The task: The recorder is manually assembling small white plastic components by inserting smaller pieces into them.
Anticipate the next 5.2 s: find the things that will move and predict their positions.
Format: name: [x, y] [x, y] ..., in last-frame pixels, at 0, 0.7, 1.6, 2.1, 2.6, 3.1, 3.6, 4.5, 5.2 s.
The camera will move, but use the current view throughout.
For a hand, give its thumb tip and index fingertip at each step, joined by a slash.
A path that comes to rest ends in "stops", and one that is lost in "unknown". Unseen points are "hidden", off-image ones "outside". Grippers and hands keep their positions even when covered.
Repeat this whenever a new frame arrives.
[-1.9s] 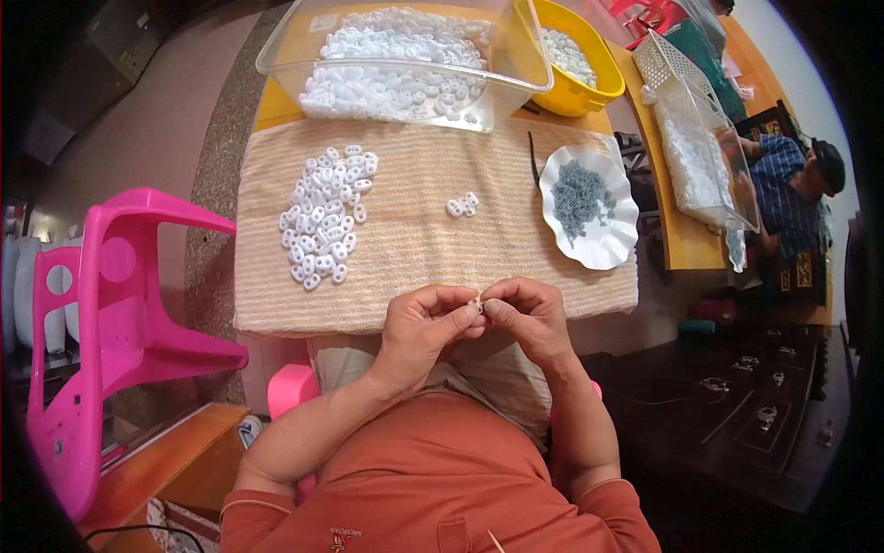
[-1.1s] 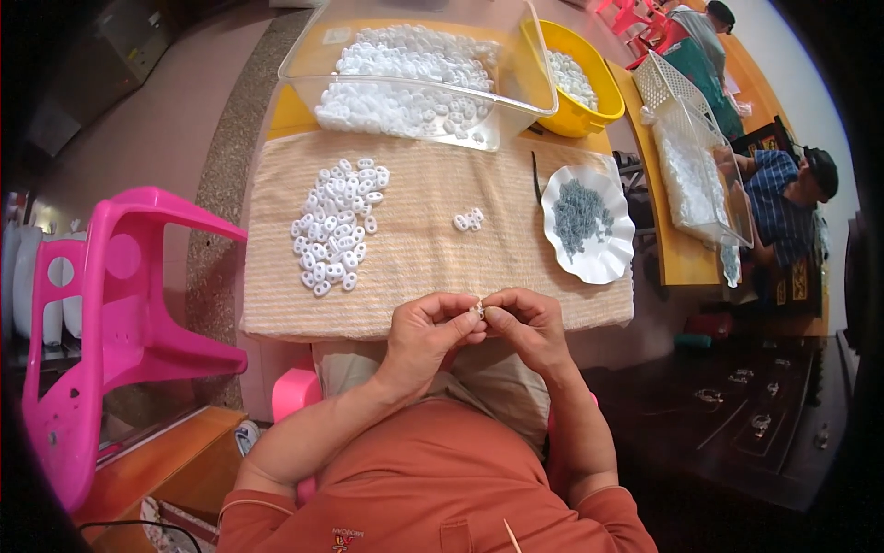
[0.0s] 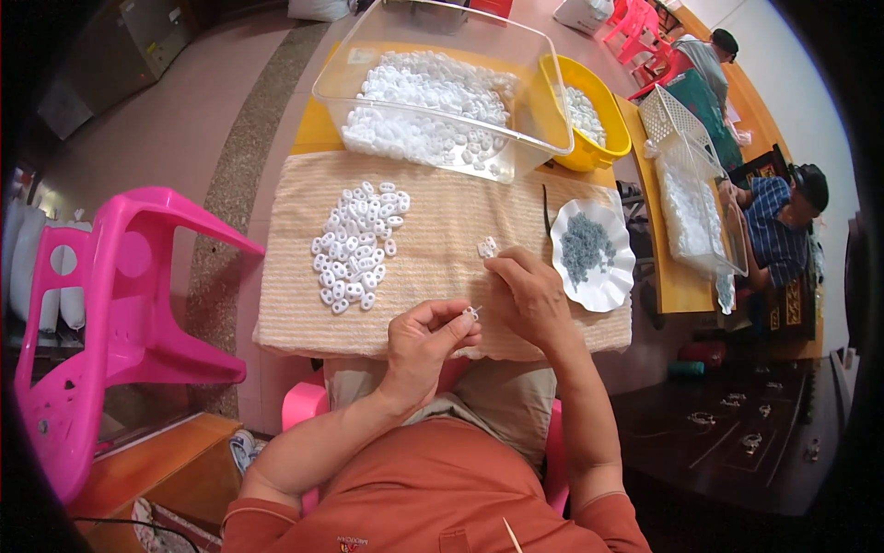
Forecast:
right hand: [500, 281]/[497, 269] [512, 300]/[499, 285] [498, 323]/[488, 301] [499, 324]/[489, 302] [498, 327]/[486, 304] [493, 332]/[481, 311] stops

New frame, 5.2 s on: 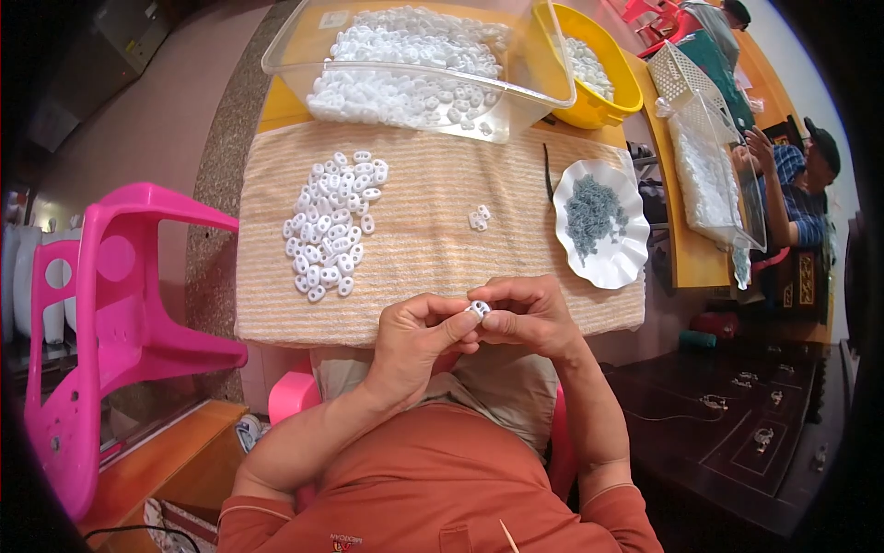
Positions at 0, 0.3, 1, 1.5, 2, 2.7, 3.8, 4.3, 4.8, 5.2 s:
small white plastic insert: [475, 310] [476, 311] [477, 316] [471, 322] [502, 289] hidden hidden hidden hidden hidden
white oval plastic shell: [479, 308] [480, 309] [478, 315] [472, 322] [502, 287] hidden hidden hidden hidden hidden
small white plastic insert: [474, 218] [474, 218] [474, 218] [474, 218] [474, 218] [474, 218] [485, 214] [478, 304] [482, 308] [470, 299]
left hand: [468, 315]/[470, 306] [467, 315]/[468, 305] [469, 317]/[458, 312] [465, 326]/[449, 323] [464, 308]/[461, 306] [463, 303]/[461, 304] [461, 300]/[462, 300] [464, 305]/[469, 298] [470, 316]/[474, 292] [463, 307]/[465, 288]
right hand: [486, 319]/[470, 296] [487, 319]/[471, 296] [481, 327]/[469, 297] [473, 340]/[462, 310] [502, 295]/[499, 282] [616, 149]/[614, 137] [491, 231]/[491, 220] [481, 303]/[477, 304] [499, 310]/[496, 303] [565, 288]/[569, 279]

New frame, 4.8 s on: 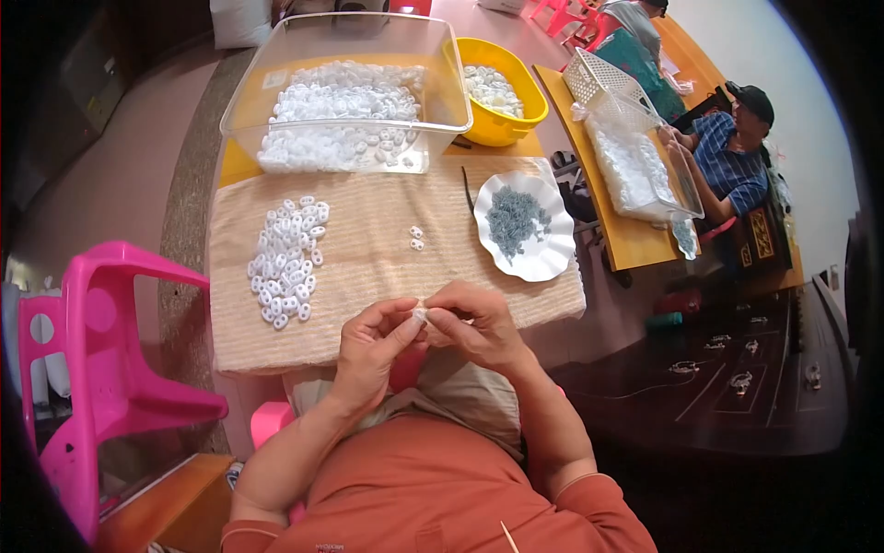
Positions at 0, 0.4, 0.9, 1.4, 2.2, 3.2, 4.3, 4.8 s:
right hand: [436, 313]/[433, 307] [497, 287]/[498, 278] [470, 276]/[457, 265] [461, 275]/[458, 272] [424, 307]/[418, 304] unknown

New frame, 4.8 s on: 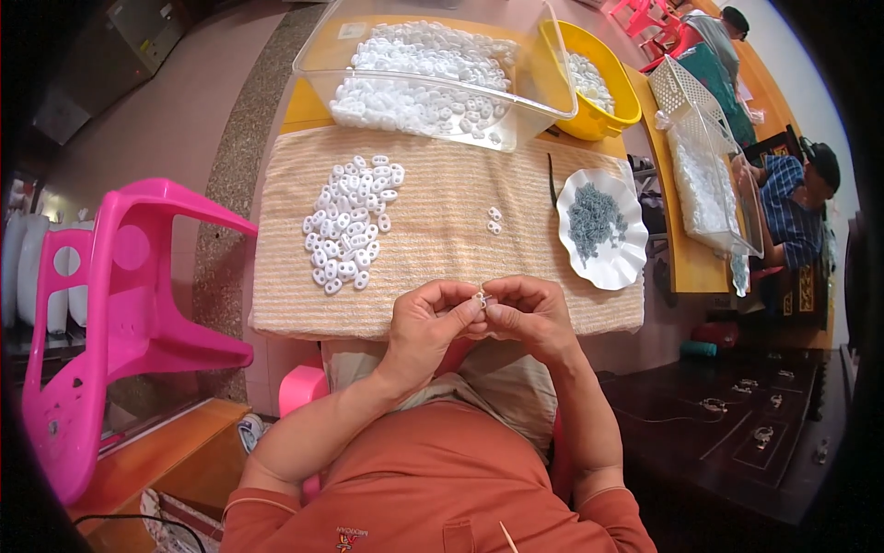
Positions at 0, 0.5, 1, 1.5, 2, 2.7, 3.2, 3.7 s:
small white plastic insert: [481, 297] [472, 289] [474, 294] [472, 291] [458, 280] [464, 288] stops
white oval plastic shell: hidden hidden hidden hidden [484, 239] [492, 273] [489, 282] [489, 288]
left hand: [475, 301]/[480, 293] [465, 292]/[470, 283] [467, 301]/[468, 288] [467, 297]/[469, 286] [452, 286]/[454, 273] [457, 293]/[458, 282] [459, 296]/[461, 286] [463, 296]/[466, 286]
right hand: [492, 307]/[483, 288] [492, 294]/[488, 275] [425, 200]/[420, 179] [426, 193]/[419, 183] [483, 249]/[477, 228] [492, 285]/[488, 258] [490, 296]/[483, 270] [490, 301]/[482, 274]

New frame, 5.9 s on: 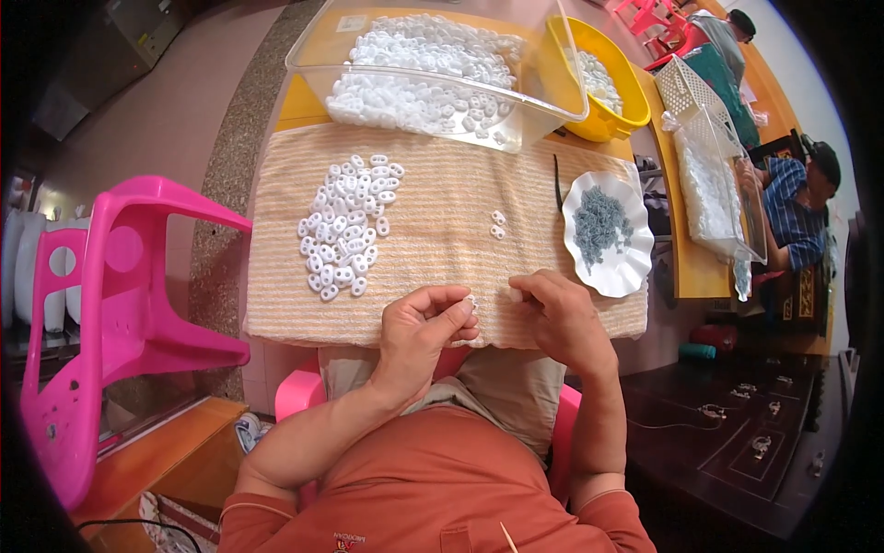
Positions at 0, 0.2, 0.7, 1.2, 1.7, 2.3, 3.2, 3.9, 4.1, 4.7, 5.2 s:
small white plastic insert: [471, 301] [473, 303] [474, 302] [475, 304] [476, 305] [479, 307] [485, 319] [480, 326] [483, 319] [485, 327] hidden
white oval plastic shell: [515, 293] [508, 294] [490, 299] [489, 300] [485, 304] [485, 307] [487, 318] [482, 325] [485, 318] [487, 325] hidden
left hand: [464, 305]/[468, 295] [465, 306]/[469, 296] [467, 307]/[470, 296] [469, 307]/[472, 296] [471, 308]/[474, 297] [472, 310]/[475, 300] [479, 321]/[469, 315] [476, 326]/[459, 325] [475, 322]/[465, 323] [478, 328]/[465, 327] [472, 311]/[465, 312]
right hand: [531, 303]/[516, 282] [511, 305]/[508, 281] [496, 312]/[486, 287] [494, 313]/[483, 287] [490, 316]/[480, 288] [489, 317]/[479, 294] [488, 335]/[480, 304] [484, 339]/[478, 312] [488, 333]/[482, 306] [488, 341]/[483, 313] [617, 166]/[610, 161]

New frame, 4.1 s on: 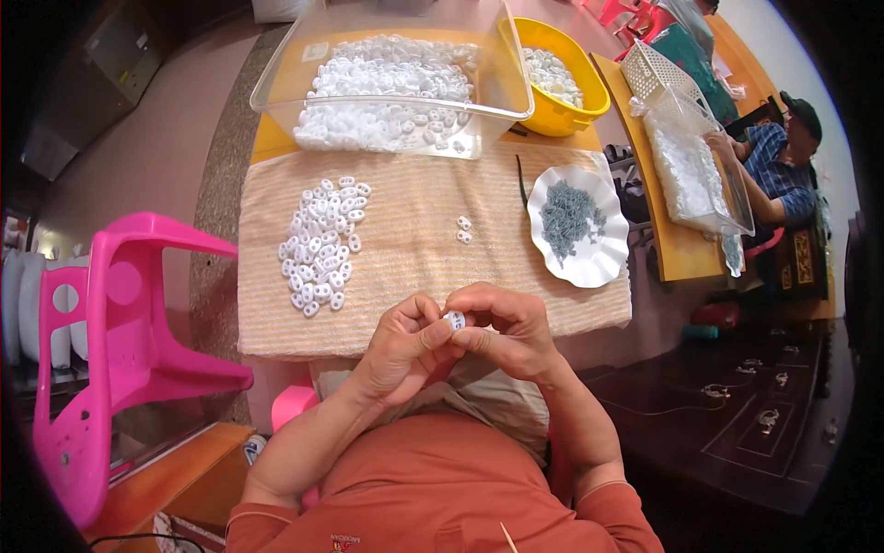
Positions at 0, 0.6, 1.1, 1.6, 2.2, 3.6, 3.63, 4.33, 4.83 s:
small white plastic insert: [464, 236] [464, 236] [464, 236] [464, 236] [464, 236] [454, 311] [456, 310] [464, 314] [464, 318]
left hand: [443, 324]/[435, 326] [448, 330]/[436, 330] [444, 314]/[437, 316] [440, 306]/[435, 310] [457, 319]/[452, 320] [442, 308]/[446, 305] [444, 310]/[448, 308] [457, 325]/[461, 307] [459, 326]/[460, 314]
right hand: [460, 334]/[451, 308] [460, 342]/[451, 315] [575, 157]/[569, 153] [576, 165]/[577, 150] [486, 243]/[486, 226] [465, 312]/[462, 306] [467, 314]/[463, 309] [567, 278]/[574, 260] [561, 281]/[569, 261]

